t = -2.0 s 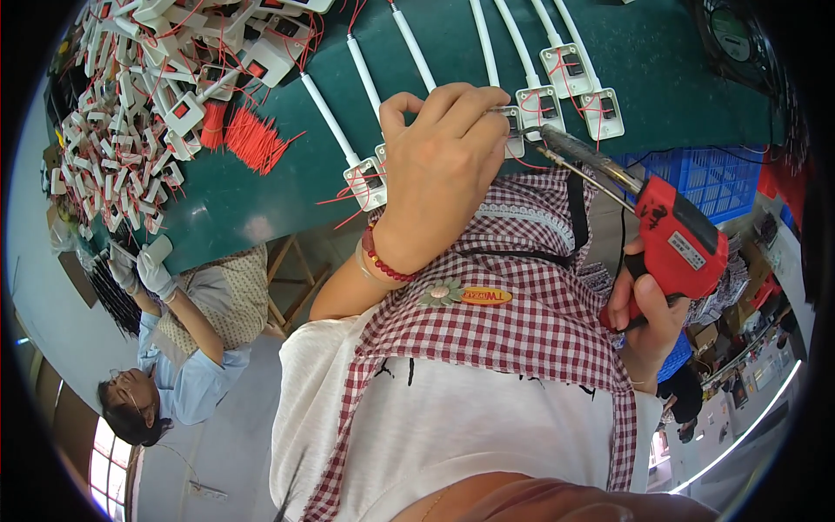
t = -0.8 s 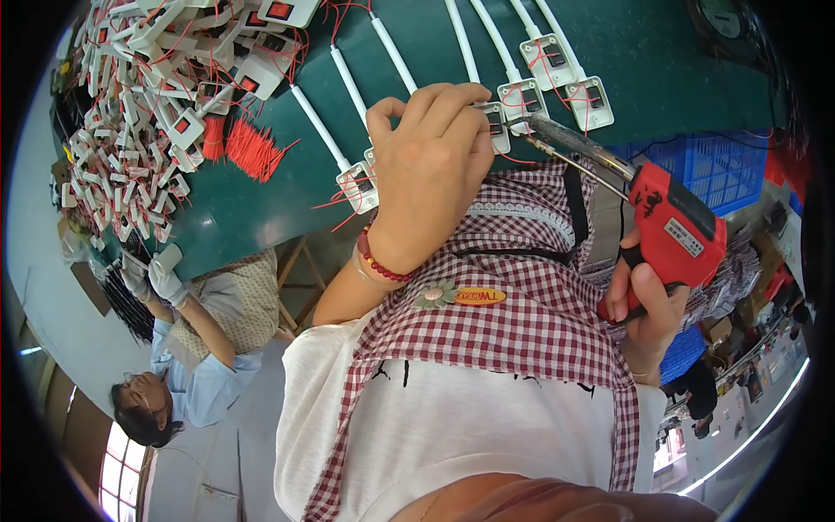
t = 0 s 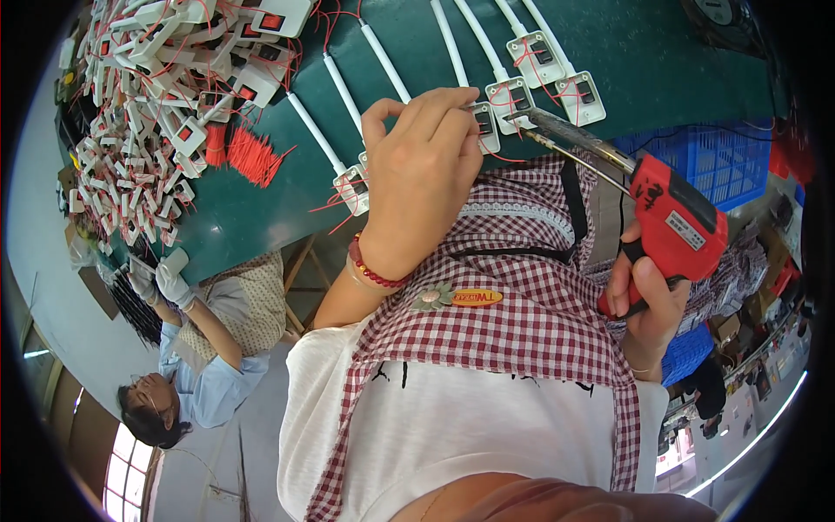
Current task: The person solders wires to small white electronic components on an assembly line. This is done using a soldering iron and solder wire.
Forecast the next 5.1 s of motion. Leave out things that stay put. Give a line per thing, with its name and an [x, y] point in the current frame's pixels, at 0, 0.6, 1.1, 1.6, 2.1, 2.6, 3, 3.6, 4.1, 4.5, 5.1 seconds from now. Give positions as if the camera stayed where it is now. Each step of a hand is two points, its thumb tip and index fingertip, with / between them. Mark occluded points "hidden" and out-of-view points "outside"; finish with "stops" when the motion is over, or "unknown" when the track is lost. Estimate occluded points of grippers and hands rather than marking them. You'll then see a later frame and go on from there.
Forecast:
red soldering gun: [671, 210] [684, 202] [691, 197] [704, 204] [685, 204] [688, 209] [683, 219] [680, 222] [687, 221] stops
left hand: [467, 133]/[469, 131] [268, 155]/[262, 153] [291, 147]/[282, 145] [463, 117]/[476, 103] [487, 113]/[484, 108] [492, 127]/[484, 121] [495, 116]/[489, 118] [501, 120]/[495, 117] [504, 119]/[499, 115] unknown
right hand: [647, 254]/[631, 228] [663, 248]/[646, 219] [668, 241]/[652, 211] [679, 245]/[664, 210] [659, 251]/[645, 222] [659, 257]/[646, 227] [651, 264]/[643, 233] [647, 263]/[643, 247] [655, 266]/[648, 235] [654, 267]/[648, 236] [661, 266]/[653, 235]

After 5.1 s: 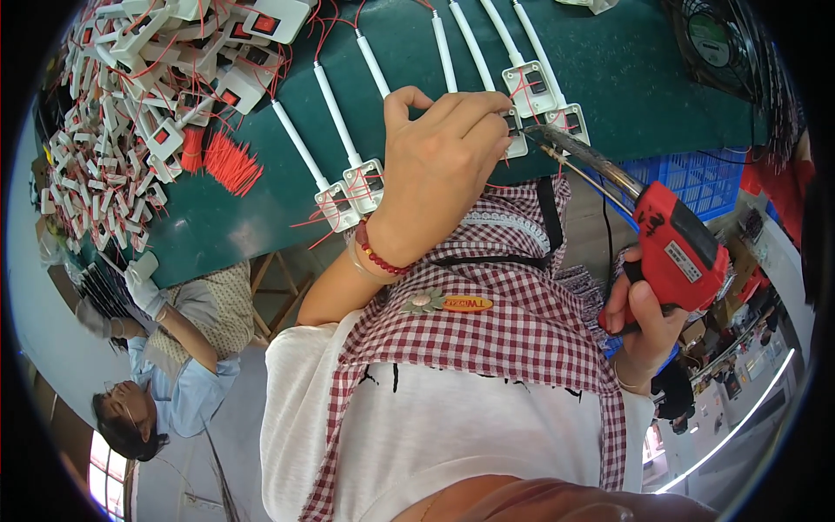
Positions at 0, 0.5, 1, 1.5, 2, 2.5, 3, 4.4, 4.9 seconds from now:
red soldering gun: [672, 238] [690, 235] [705, 220] [689, 211] [685, 213] [680, 215] [678, 214] [682, 215] [685, 214]
white switch housing with tube: [528, 89] [528, 89] [532, 96] [532, 103] [517, 107] stops
left hand: [505, 136]/[498, 131] [485, 140]/[486, 120] [515, 106]/[523, 93] [504, 102]/[505, 98] [504, 116]/[502, 119] stops
right hand: [644, 278]/[636, 249] [664, 272]/[654, 240] [679, 257]/[667, 223] [663, 252]/[652, 222] [658, 258]/[649, 226] [652, 259]/[644, 229] [651, 256]/[643, 236] [651, 263]/[645, 230] [656, 259]/[648, 229]

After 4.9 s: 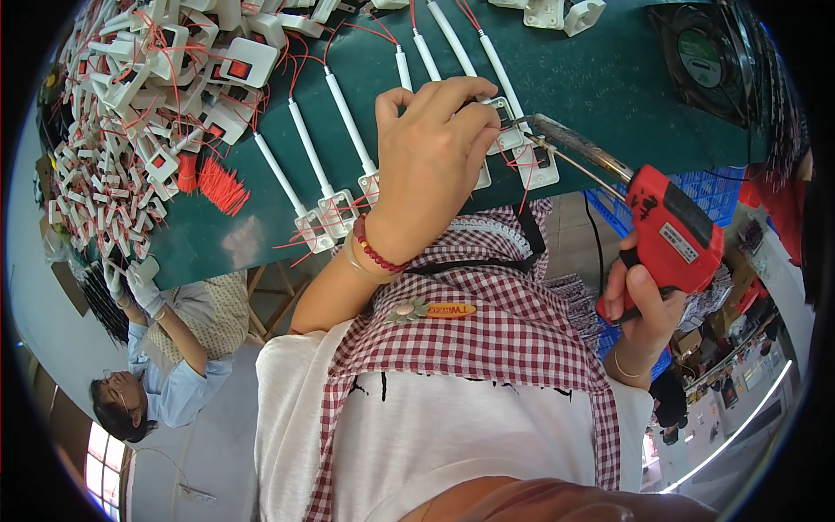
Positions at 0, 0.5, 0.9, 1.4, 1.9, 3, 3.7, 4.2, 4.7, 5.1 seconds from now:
red soldering gun: [668, 222] [673, 219] [680, 216] [677, 212] [677, 210] [672, 245] [664, 254] stops
right hand: [637, 267]/[630, 237] [644, 260]/[635, 232] [654, 256]/[645, 224] [652, 250]/[644, 221] [650, 245]/[642, 216] [647, 280]/[637, 252] [633, 289]/[631, 262] [632, 291]/[631, 265] [637, 291]/[636, 264] [628, 293]/[632, 263]

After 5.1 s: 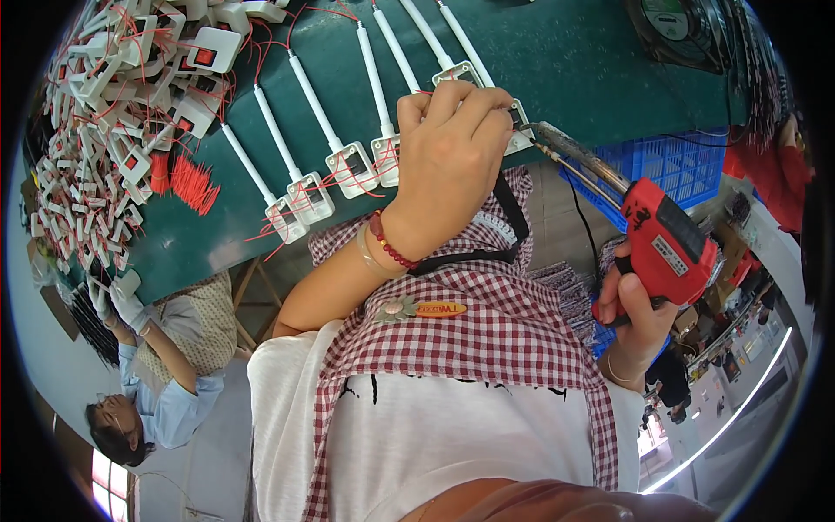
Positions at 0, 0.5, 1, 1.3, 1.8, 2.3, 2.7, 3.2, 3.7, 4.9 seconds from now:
red soldering gun: [663, 235] [666, 236] [685, 233] [691, 221] [693, 190] [700, 211] [701, 192] [704, 186] [704, 182] [708, 179]
white switch housing with tube: [286, 219] [286, 219] [286, 219] [286, 219] [286, 219] [294, 204] [302, 211] [286, 216] [286, 226] [299, 214]
white switch housing with tube: [311, 197] [311, 197] [311, 197] [311, 197] [311, 197] [311, 197] [312, 202] [329, 208] [290, 225] [314, 215]
left hand: [502, 129]/[500, 126] [499, 130]/[503, 127] [495, 139]/[499, 123] [458, 158]/[431, 72] [234, 180]/[281, 133] [259, 129]/[263, 97] [300, 109]/[266, 125] [302, 114]/[298, 121] [275, 120]/[276, 124] [338, 87]/[307, 112]
right hand: [626, 276]/[627, 243] [629, 279]/[630, 245] [655, 267]/[648, 235] [664, 256]/[655, 222] [671, 221]/[656, 190] [671, 238]/[659, 204] [673, 225]/[654, 191] [677, 217]/[660, 182] [680, 214]/[661, 178] [682, 210]/[664, 175]

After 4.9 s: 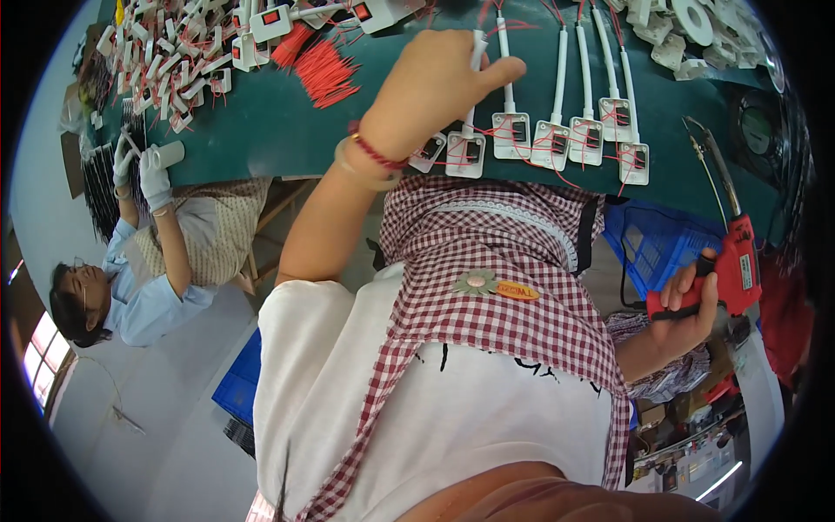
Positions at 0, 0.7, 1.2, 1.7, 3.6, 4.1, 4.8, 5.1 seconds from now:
red soldering gun: [737, 261] [730, 252] [726, 254] [731, 255] [736, 275] [729, 285] stops
white switch housing with tube: [427, 153] [453, 118] [468, 131] hidden hidden hidden hidden hidden
white switch housing with tube: [465, 155] [489, 141] [511, 156] hidden hidden hidden hidden hidden
white switch housing with tube: [551, 145] [551, 145] [556, 140] [584, 151] hidden hidden hidden hidden
white switch housing with tube: [586, 141] [586, 141] [586, 141] [586, 141] [586, 141] [586, 141] [611, 173] [647, 173]
white switch housing with tube: [616, 120] [616, 120] [616, 120] [616, 120] [616, 120] [616, 120] [620, 146] [653, 137]
white switch housing with tube: [634, 163] [634, 163] [634, 163] [634, 163] [634, 163] [634, 163] [641, 187] [670, 158]
left hand: [517, 70]/[472, 74] [552, 69]/[517, 65] [543, 63]/outside [558, 92]/outside [81, 92]/[83, 91] [601, 43]/[637, 58] [566, 78]/[579, 76] [574, 116]/[580, 98]
right hand: [713, 278]/[707, 248] [708, 266]/[702, 239] [704, 265]/[699, 240] [709, 269]/[702, 240] [714, 280]/[713, 254] [709, 291]/[706, 265] stops

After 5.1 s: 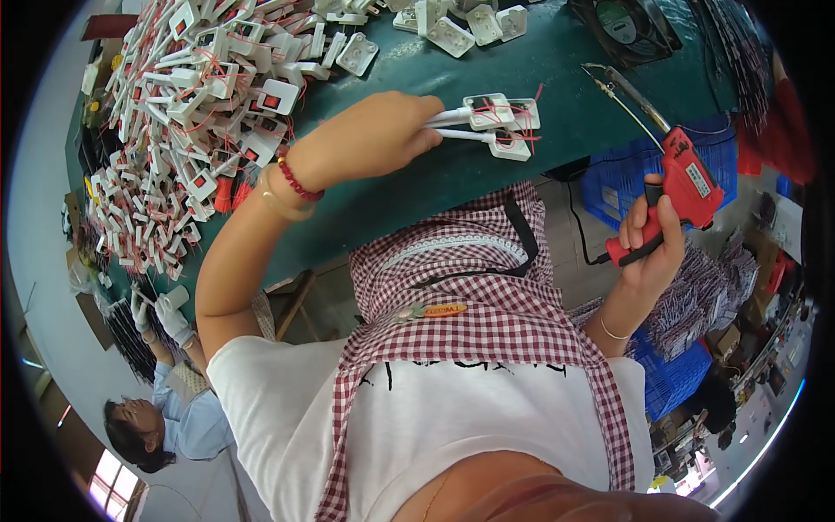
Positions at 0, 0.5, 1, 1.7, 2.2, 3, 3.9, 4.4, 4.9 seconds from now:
red soldering gun: [688, 176] [683, 171] [681, 170] [677, 162] [680, 143] [688, 137] [698, 154] [703, 169] [702, 168]
white switch housing with tube: [509, 145] [492, 146] [486, 146] [473, 145] hidden hidden hidden hidden hidden
white switch housing with tube: [489, 111] [472, 115] [468, 117] [454, 116] hidden hidden hidden hidden hidden
white switch housing with tube: [522, 115] [500, 114] [495, 113] [484, 112] hidden hidden hidden hidden hidden
left hand: [431, 139]/[432, 119] [429, 143]/[410, 144] [424, 147]/[406, 149] [415, 146]/[397, 145] [143, 289]/[137, 274] [170, 271]/[151, 262] [120, 99]/[102, 76] [181, 6]/outside outside
right hand: [668, 196]/[653, 174] [664, 194]/[648, 171] [662, 194]/[644, 169] [660, 186]/[641, 162] [663, 164]/[642, 138] [667, 159]/[645, 130] [677, 174]/[659, 143] [682, 189]/[667, 162] [681, 188]/[666, 162]

